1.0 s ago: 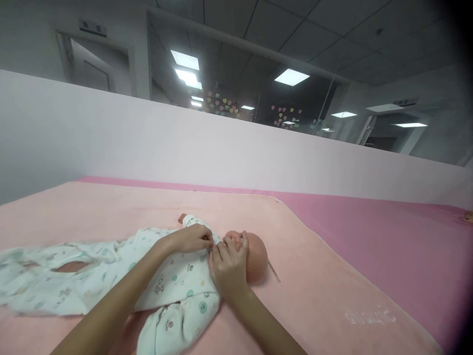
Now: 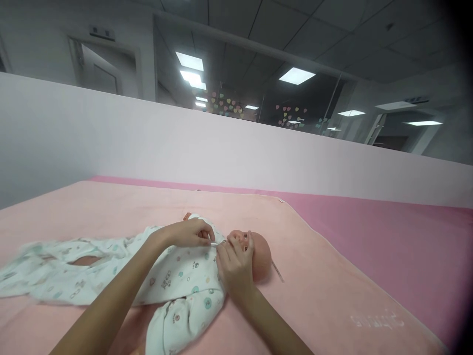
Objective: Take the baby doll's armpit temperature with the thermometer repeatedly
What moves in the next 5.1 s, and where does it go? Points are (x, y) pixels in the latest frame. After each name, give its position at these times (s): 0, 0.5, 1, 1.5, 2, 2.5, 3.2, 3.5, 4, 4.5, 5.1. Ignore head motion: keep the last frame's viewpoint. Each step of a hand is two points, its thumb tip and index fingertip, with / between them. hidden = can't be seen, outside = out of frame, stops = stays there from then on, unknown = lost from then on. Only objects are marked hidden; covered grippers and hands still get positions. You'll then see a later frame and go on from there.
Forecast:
white patterned baby onesie: (152, 268) (143, 273) (145, 273) (144, 273) (145, 273) (145, 273) (145, 273) (146, 273) (143, 274) stops
left hand: (211, 242)/(213, 243) (189, 248)/(198, 247) (189, 246)/(200, 243) (187, 247)/(198, 244) (189, 243)/(196, 241) (188, 241)/(198, 237) (183, 250)/(195, 239) (165, 250)/(179, 239) (162, 249)/(176, 241) (166, 243)/(176, 236) (166, 245)/(177, 237)
right hand: (223, 249)/(220, 252) (194, 247)/(197, 251) (195, 249)/(197, 255) (193, 252)/(195, 263) (195, 247)/(195, 255) (196, 247)/(195, 250) (196, 250)/(191, 255) (180, 253)/(177, 257) (170, 253)/(171, 255) (173, 248)/(174, 254) (177, 247)/(173, 252)

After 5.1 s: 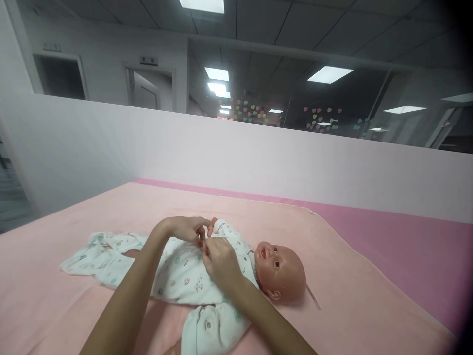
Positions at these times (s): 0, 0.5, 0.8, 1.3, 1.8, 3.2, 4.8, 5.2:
glass thermometer with blue tip: (310, 292) (310, 292) (310, 292) (308, 284) (295, 221) (243, 236) hidden hidden
left hand: (199, 247)/(208, 240) (216, 236)/(223, 239) (229, 241)/(233, 244) (232, 255)/(236, 251) (236, 227)/(233, 238) (240, 222)/(240, 228) (237, 230)/(237, 231) (236, 233)/(230, 233)
right hand: (208, 250)/(204, 254) (258, 221)/(254, 211) (304, 239)/(306, 238) (297, 273)/(301, 272) (293, 222)/(285, 218) (251, 239)/(252, 243) (246, 239)/(241, 242) (254, 244)/(253, 253)

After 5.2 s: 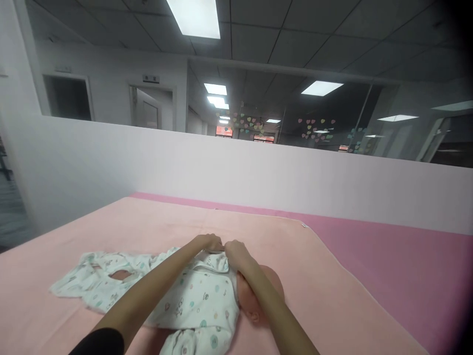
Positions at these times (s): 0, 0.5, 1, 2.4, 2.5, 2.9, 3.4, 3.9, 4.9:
left hand: (225, 251)/(220, 251) (225, 252)/(221, 252) (224, 258)/(221, 252) (225, 263)/(223, 252) (225, 263)/(223, 252) (226, 261)/(221, 253) (226, 259)/(221, 254) stops
right hand: (239, 265)/(238, 274) (227, 255)/(227, 254) (236, 266)/(232, 268) (266, 252)/(250, 253) (268, 251)/(252, 252) (270, 255)/(251, 258) (268, 255)/(251, 260) (266, 255)/(247, 269) (266, 257)/(249, 266)

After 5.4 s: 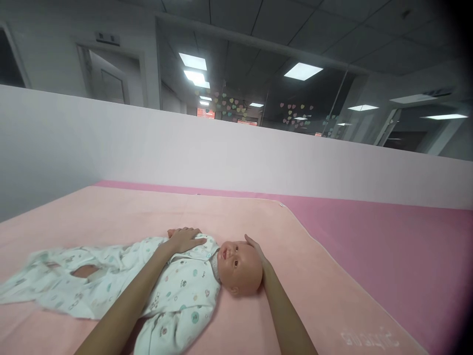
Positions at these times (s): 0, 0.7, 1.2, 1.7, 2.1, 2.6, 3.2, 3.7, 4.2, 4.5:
white patterned baby onesie: (144, 281) (144, 281) (143, 281) (142, 281) (139, 282) (132, 284) (135, 284) stops
left hand: (205, 239)/(201, 238) (205, 239)/(201, 238) (205, 240)/(201, 238) (203, 239)/(202, 234) (195, 261)/(202, 246) (198, 239)/(203, 243) (188, 241)/(204, 238) (178, 252)/(199, 238) (176, 256)/(190, 244) (163, 257)/(186, 241)
right hand: (247, 237)/(230, 249) (247, 235)/(232, 238) (245, 237)/(231, 239) (244, 237)/(231, 239) (249, 231)/(238, 233) (210, 240)/(208, 250) (188, 255)/(192, 245) (192, 251)/(196, 243) (221, 243)/(216, 246) (240, 228)/(228, 230)

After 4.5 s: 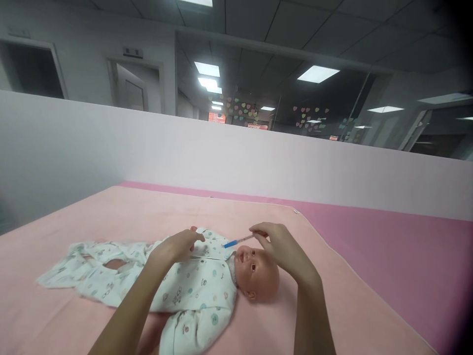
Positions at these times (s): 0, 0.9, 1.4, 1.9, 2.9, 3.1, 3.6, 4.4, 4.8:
glass thermometer with blue tip: (239, 241) (234, 219) (228, 218) (222, 216) (224, 216) (223, 216) (220, 215) (312, 299) (303, 299)
left hand: (185, 255)/(205, 241) (192, 257)/(197, 261) (204, 217)/(212, 212) (207, 219)/(211, 212) (202, 220)/(206, 212) (201, 220)/(205, 214) (200, 219)/(204, 210) (207, 224)/(210, 221) (216, 237)/(219, 240)
right hand: (260, 232)/(248, 233) (262, 222)/(254, 217) (258, 221)/(250, 216) (251, 221)/(248, 215) (254, 221)/(254, 217) (254, 221)/(252, 217) (248, 219)/(246, 216) (326, 308)/(321, 307) (317, 300)/(311, 295)

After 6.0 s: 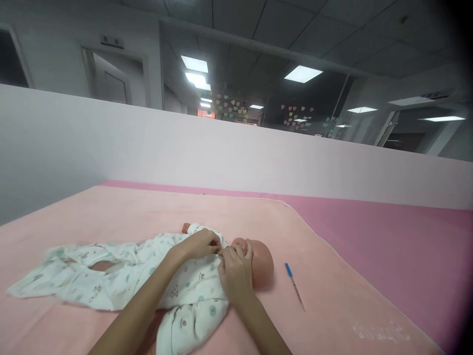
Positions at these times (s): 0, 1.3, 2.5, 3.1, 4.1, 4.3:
white patterned baby onesie: (155, 275) (153, 283) (145, 292) stops
left hand: (217, 249)/(215, 256) (216, 257)/(215, 259) (215, 259)/(218, 259) (217, 251)/(214, 260) (215, 250)/(213, 263) (215, 258)/(219, 257)

